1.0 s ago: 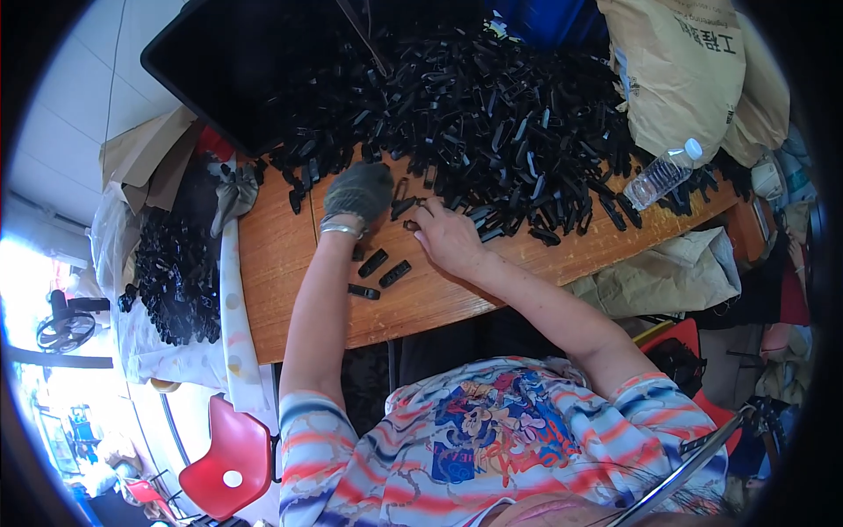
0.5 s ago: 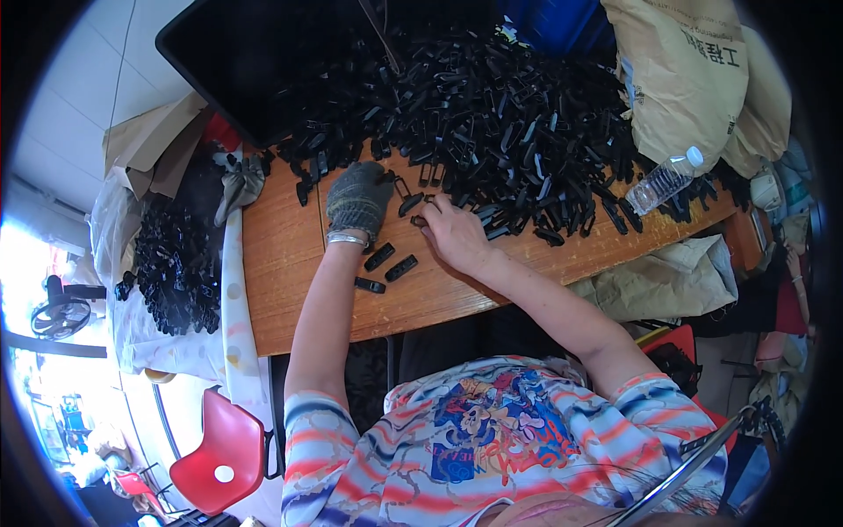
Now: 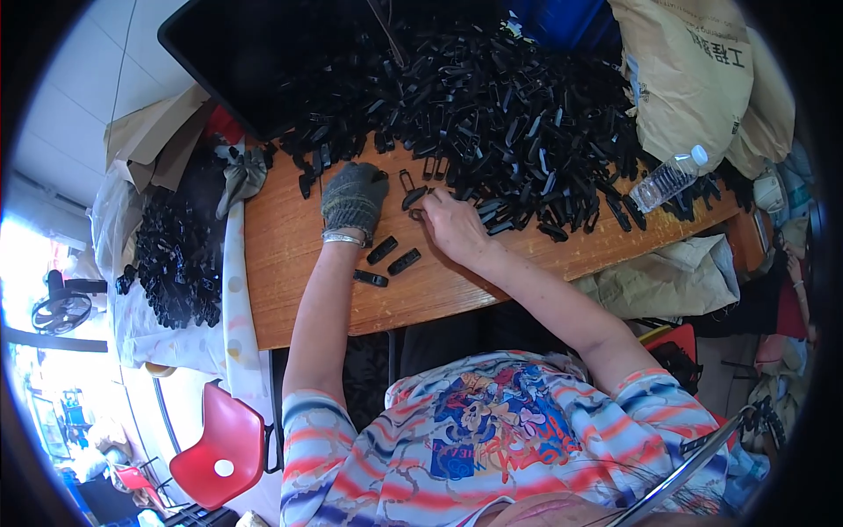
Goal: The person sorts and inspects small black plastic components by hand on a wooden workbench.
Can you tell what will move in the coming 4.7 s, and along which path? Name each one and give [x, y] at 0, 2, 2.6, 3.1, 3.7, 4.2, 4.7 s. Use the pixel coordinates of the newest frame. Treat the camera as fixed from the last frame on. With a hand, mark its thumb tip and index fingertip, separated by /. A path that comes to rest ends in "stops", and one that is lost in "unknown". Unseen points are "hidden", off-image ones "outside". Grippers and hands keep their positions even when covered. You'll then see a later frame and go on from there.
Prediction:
black plastic loop: hidden [417, 201] [402, 200] [365, 211] [375, 239] [372, 255] [344, 258]
left hand: [380, 175]/[369, 173] [349, 223]/[347, 221] [309, 194]/[293, 190] [349, 224]/[345, 205] [364, 242]/[356, 221] [351, 242]/[368, 246] [315, 212]/[314, 209]
right hand: [427, 216]/[430, 209] [404, 211]/[414, 197] [401, 212]/[408, 201] [364, 224]/[362, 210] [377, 250]/[373, 232] [360, 273]/[363, 244] [410, 191]/[400, 185]

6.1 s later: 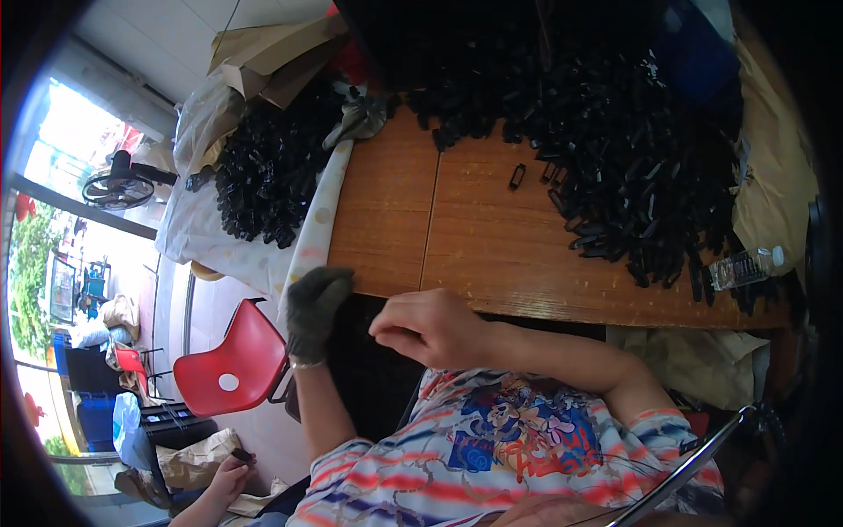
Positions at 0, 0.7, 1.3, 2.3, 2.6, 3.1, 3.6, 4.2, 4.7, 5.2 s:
black plastic loop: [518, 177] [518, 177] [518, 177] [520, 211] [509, 214] [512, 218] [501, 239] hidden hidden hidden
black plastic insert: hidden hidden [485, 186] [478, 194] [475, 196] [494, 210] hidden hidden hidden hidden
black plastic insert: hidden hidden [508, 197] [508, 197] [508, 197] [508, 197] [508, 197] [508, 197] [494, 198] [482, 198]
left hand: [342, 285]/[346, 272] [451, 130]/[438, 129] [478, 186]/[467, 176] [474, 194]/[470, 178] [474, 206]/[477, 197] [489, 217]/[489, 200] [481, 228]/[488, 223] [480, 201]/[482, 204] [478, 210]/[481, 201] [474, 209]/[472, 196]
right hand: [381, 343]/[375, 329] [679, 522]/[672, 524] [669, 396]/[627, 417] [520, 214]/[521, 205] [511, 230]/[518, 224] [506, 226]/[508, 206] [494, 246]/[505, 217] [505, 228]/[511, 211] [535, 182]/[534, 179] [500, 203]/[507, 199]

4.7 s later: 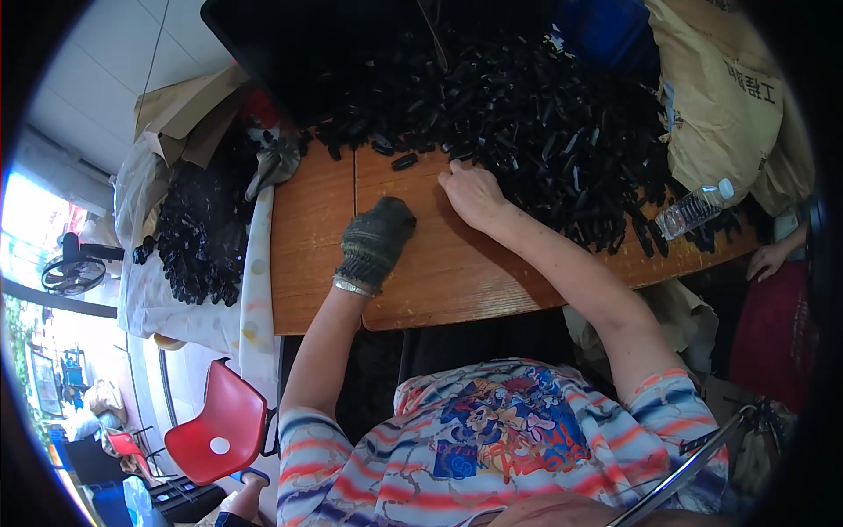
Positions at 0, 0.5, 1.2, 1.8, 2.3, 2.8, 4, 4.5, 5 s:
black plastic insert: [409, 214] [399, 217] [398, 222] [416, 226] [416, 242] hidden hidden hidden hidden
black plastic loop: hidden hidden [441, 229] [428, 228] [429, 240] [400, 276] hidden hidden hidden
black plastic insert: [404, 161] [404, 161] [404, 161] [404, 161] [404, 161] [404, 161] [411, 171] [424, 207] [435, 227]
black plastic loop: hidden hidden hidden hidden hidden hidden [445, 239] [438, 210] [442, 230]
left hand: [406, 227]/[407, 217] [401, 227]/[396, 215] [397, 228]/[397, 213] [408, 233]/[409, 218] [410, 239]/[415, 229] [395, 270]/[391, 274] [407, 178]/[398, 167] [420, 219]/[421, 206] [427, 231]/[430, 216]
right hand: [457, 185]/[456, 182] [423, 215]/[430, 210] [442, 231]/[445, 220] [420, 236]/[420, 222] [420, 253]/[421, 229] [394, 297]/[396, 269] [442, 240]/[449, 229] [435, 216]/[439, 204] [435, 238]/[438, 222]

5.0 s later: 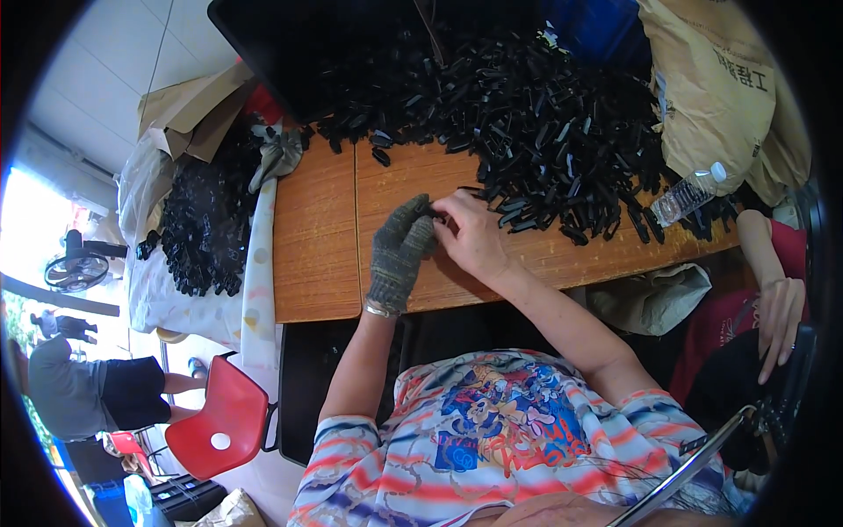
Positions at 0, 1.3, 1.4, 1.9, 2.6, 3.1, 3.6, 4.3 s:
black plastic loop: hidden hidden hidden [447, 245] [449, 243] [449, 243] [460, 222] [453, 243]
black plastic clip: hidden hidden hidden hidden [414, 210] [418, 211] [446, 216] [443, 238]
left hand: [425, 218]/[428, 204] [461, 186]/[456, 169] [483, 184]/[478, 162] [424, 176]/[423, 169] [402, 200]/[401, 192] [421, 211]/[410, 202] [436, 226]/[435, 212] [442, 252]/[436, 227]
right hand: [432, 225]/[435, 210] [459, 246]/[457, 238] [457, 250]/[453, 236] [454, 252]/[454, 241] [458, 251]/[457, 239] [457, 250]/[458, 239] [455, 231]/[458, 217] [455, 251]/[457, 235]

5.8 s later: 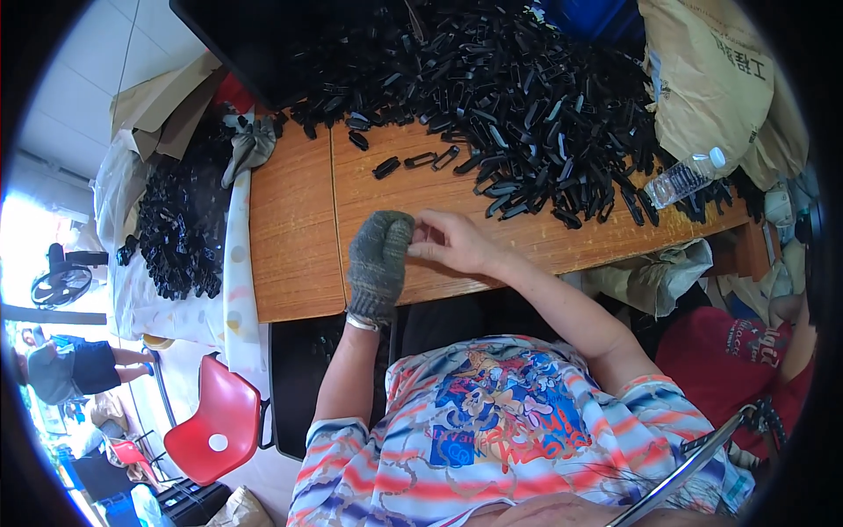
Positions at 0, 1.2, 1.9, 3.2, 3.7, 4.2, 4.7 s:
black plastic clip: [386, 167] [392, 172] [415, 184] [417, 215] [392, 221] stops
black plastic loop: [420, 159] [434, 198] [429, 190] hidden hidden hidden hidden
black plastic loop: [445, 157] [444, 169] [444, 169] [444, 169] [436, 183] [428, 196] [424, 183]
black plastic clip: [358, 140] [358, 140] [358, 140] [358, 140] [372, 149] [388, 161] [407, 174]
left hand: [405, 226]/[408, 222] [391, 179]/[377, 178] [406, 192]/[405, 176] [417, 216]/[411, 206] [364, 127]/[341, 140] [372, 161]/[362, 151] [401, 183]/[401, 170]
right hand: [410, 246]/[406, 226] [437, 201]/[442, 191] [421, 197]/[425, 185] [410, 230]/[422, 212] [440, 173]/[440, 163] [432, 198]/[433, 189] [410, 186]/[411, 168]

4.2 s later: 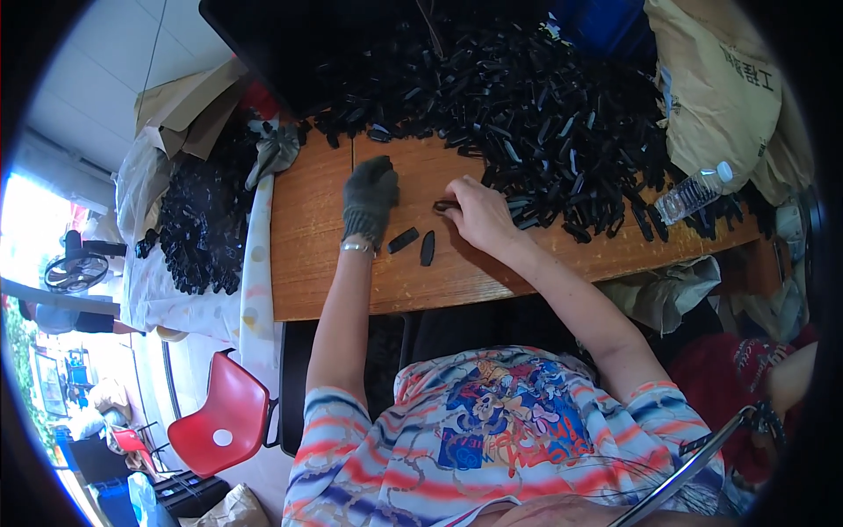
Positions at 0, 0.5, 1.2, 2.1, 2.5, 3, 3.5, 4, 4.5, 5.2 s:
black plastic clip: [411, 171] [428, 184] [430, 216] [357, 228] stops
black plastic insert: hidden hidden hidden hidden [406, 160] [417, 161] [425, 166] [418, 168] [425, 182] [424, 200]
black plastic loop: hidden hidden hidden hidden [443, 181] [442, 181] [439, 160] [434, 167] [434, 187] [430, 206]
left hand: [395, 170]/[386, 160] [421, 192]/[422, 180] [415, 200]/[431, 209] [378, 143]/[374, 127] [400, 166]/[398, 157] [408, 168]/[406, 158] [416, 169]/[420, 156] [417, 177]/[419, 168] [428, 195]/[426, 174] [408, 183]/[424, 194]
right hand: [451, 209]/[452, 200] [430, 195]/[432, 178] [413, 232]/[423, 204] [454, 158]/[452, 155] [455, 167]/[453, 160] [450, 186]/[448, 177] [438, 175]/[443, 160] [434, 179]/[438, 165] [432, 200]/[436, 184] [411, 221]/[421, 200]

